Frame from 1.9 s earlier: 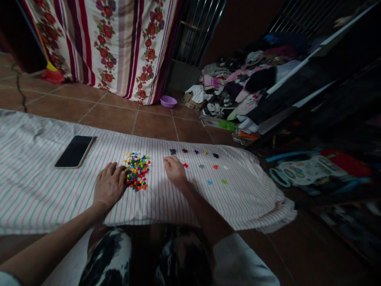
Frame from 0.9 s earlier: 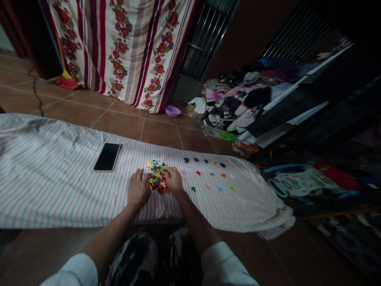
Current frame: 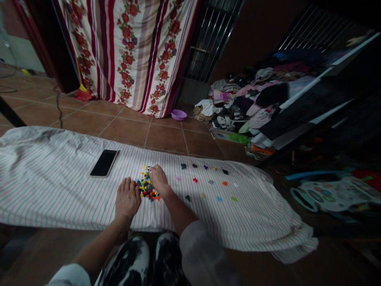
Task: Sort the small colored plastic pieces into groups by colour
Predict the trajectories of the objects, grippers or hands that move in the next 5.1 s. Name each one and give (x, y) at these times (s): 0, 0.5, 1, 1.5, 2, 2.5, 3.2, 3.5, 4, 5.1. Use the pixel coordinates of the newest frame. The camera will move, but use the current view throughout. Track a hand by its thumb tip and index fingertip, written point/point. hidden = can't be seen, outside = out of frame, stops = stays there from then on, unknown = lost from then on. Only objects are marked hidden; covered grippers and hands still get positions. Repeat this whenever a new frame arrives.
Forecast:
small white plastic piece: hidden hidden (153, 177) (166, 179) (199, 179) (222, 183) (241, 185) (238, 185) (234, 184) (232, 182)
right hand: (151, 171)/(148, 172) (151, 175)/(148, 176) (154, 178)/(151, 179) (167, 180)/(164, 182) (202, 181)/(197, 179) (224, 185)/(220, 182) (243, 188)/(239, 185) (239, 188)/(234, 185) (236, 189)/(230, 185) (236, 184)/(232, 181)

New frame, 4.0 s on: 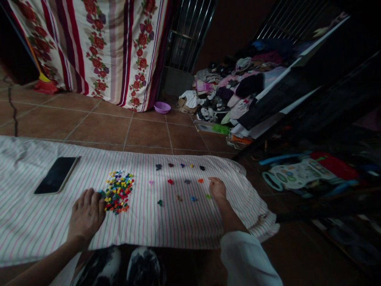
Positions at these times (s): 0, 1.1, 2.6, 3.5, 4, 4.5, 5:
small white plastic piece: hidden hidden (133, 184) (140, 184) (163, 182) (193, 183) (214, 184)
right hand: (212, 183)/(206, 180) (210, 180)/(208, 176) (135, 186)/(133, 184) (142, 188)/(138, 185) (163, 184)/(160, 185) (195, 186)/(191, 182) (215, 187)/(212, 184)

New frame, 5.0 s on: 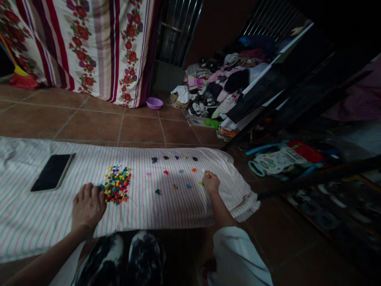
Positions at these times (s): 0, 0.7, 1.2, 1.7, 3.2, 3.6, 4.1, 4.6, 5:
right hand: (207, 175)/(204, 172) (207, 174)/(205, 170) (205, 172)/(205, 167) (205, 171)/(202, 168) (133, 183)/(127, 181) (130, 183)/(124, 181) (128, 184)/(124, 184) (129, 184)/(123, 181) (123, 187)/(119, 184)

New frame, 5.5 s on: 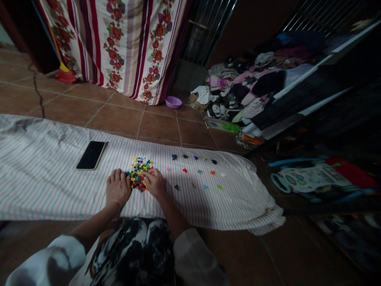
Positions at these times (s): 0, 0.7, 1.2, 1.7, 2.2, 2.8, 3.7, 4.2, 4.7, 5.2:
small pink plastic piece: hidden (142, 173) (142, 174) (152, 171) (169, 167) (169, 168) (169, 169) hidden hidden hidden
right hand: (146, 178)/(142, 174) (142, 176)/(141, 175) (144, 176)/(143, 175) (153, 173)/(152, 172) (172, 169)/(168, 166) (169, 169)/(167, 166) (169, 170)/(167, 166) (158, 172)/(154, 168) (154, 171)/(152, 168) (156, 176)/(153, 176)

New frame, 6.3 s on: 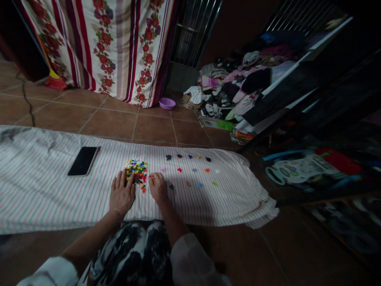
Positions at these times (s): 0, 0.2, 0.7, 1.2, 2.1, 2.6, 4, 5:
small red plastic piece: (150, 176) (150, 176) (150, 176) (163, 172) (183, 169) (181, 168) (179, 168) hidden
right hand: (151, 178)/(148, 178) (152, 178)/(149, 177) (152, 179)/(149, 176) (164, 174)/(162, 172) (185, 170)/(181, 168) (183, 170)/(179, 167) (180, 170)/(176, 167) (146, 188)/(141, 186)

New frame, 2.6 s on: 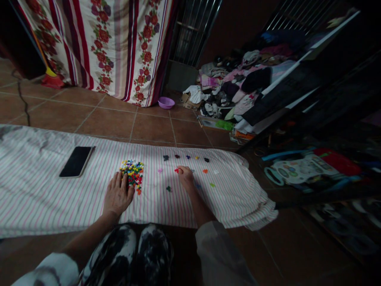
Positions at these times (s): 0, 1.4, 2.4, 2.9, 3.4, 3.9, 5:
small dark green plastic piece: hidden hidden hidden hidden (141, 189) (146, 192) (169, 188)
right hand: (181, 171)/(176, 168) (177, 171)/(174, 168) (141, 190)/(137, 187) (140, 190)/(138, 190) (141, 190)/(139, 188) (148, 194)/(144, 191) (173, 190)/(168, 186)

